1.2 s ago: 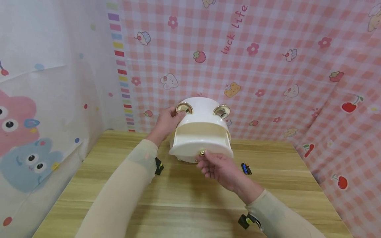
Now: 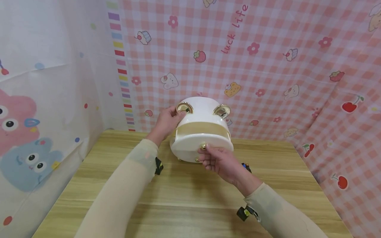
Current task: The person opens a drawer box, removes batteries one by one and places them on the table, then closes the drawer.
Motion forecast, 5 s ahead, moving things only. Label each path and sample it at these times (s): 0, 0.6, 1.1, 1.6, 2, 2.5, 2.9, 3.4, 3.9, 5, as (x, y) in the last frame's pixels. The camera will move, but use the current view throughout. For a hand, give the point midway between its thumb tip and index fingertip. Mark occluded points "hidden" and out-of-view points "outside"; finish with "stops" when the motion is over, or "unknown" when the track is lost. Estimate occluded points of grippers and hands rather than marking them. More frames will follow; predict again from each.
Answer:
white upper drawer with arched front and gold knob: (202, 143) (203, 141) (202, 139) (202, 138) (202, 136) (202, 135) (202, 134) stops
right hand: (201, 147) (200, 146) (200, 145) (199, 143) (200, 141) (199, 139) (199, 139) (199, 136) (200, 135) (197, 148)

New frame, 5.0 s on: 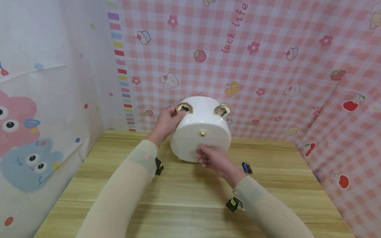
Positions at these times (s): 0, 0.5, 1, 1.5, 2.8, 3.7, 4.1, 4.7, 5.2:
white rectangular lower drawer with gold knob: (195, 151) (195, 151) (195, 150) (197, 150) (201, 153) (201, 155) (201, 157) stops
right hand: (197, 148) (197, 148) (197, 149) (197, 152) (197, 158) (198, 162) (198, 163) (198, 166) (198, 168)

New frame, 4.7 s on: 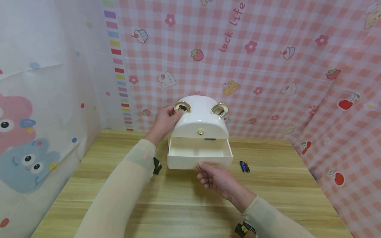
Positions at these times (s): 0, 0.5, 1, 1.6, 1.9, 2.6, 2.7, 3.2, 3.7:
right hand: (196, 165) (196, 167) (196, 169) (197, 171) (197, 171) (196, 174) stops

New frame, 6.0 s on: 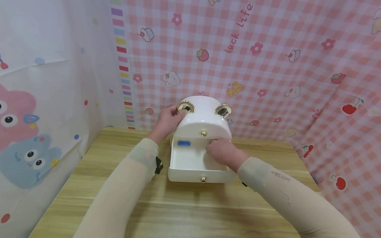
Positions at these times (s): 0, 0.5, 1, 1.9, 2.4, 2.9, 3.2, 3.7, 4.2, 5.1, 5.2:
dark blue and black battery: hidden hidden hidden (209, 154) (208, 155) (208, 156) (206, 153) (238, 139) (256, 137) (265, 143) (265, 143)

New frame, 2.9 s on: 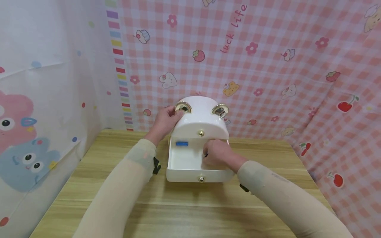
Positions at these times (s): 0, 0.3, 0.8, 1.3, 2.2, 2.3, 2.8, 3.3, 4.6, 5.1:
dark blue and black battery: (206, 155) (203, 153) (234, 138) (253, 136) (262, 141) (263, 142) (265, 146) (265, 150) (255, 163) (252, 165)
right hand: (205, 157) (202, 152) (229, 138) (247, 135) (256, 140) (256, 140) (258, 144) (257, 147) (248, 161) (246, 162)

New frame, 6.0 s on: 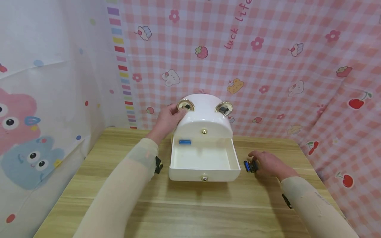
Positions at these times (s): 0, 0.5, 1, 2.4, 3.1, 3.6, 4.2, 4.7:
right hand: (249, 163) (249, 163) (253, 153) (232, 135) (204, 141) (195, 145) (186, 147) (184, 147)

